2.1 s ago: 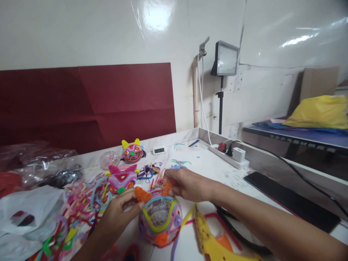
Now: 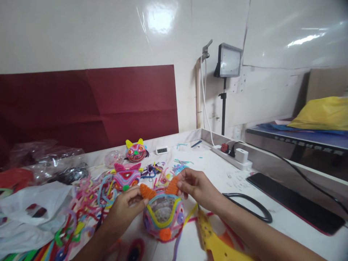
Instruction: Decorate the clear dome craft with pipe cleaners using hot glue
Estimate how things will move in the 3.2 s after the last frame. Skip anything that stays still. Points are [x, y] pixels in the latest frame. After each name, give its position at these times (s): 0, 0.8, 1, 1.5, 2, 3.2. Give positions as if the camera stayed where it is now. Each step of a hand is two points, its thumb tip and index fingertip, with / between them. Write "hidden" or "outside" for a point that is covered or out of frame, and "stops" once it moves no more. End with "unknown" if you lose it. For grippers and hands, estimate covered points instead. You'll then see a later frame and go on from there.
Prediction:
right hand: [173, 183]/[178, 183] [175, 186]/[178, 185] [176, 188]/[180, 186] [176, 189]/[179, 186] [176, 189]/[177, 184] [177, 191]/[177, 190]

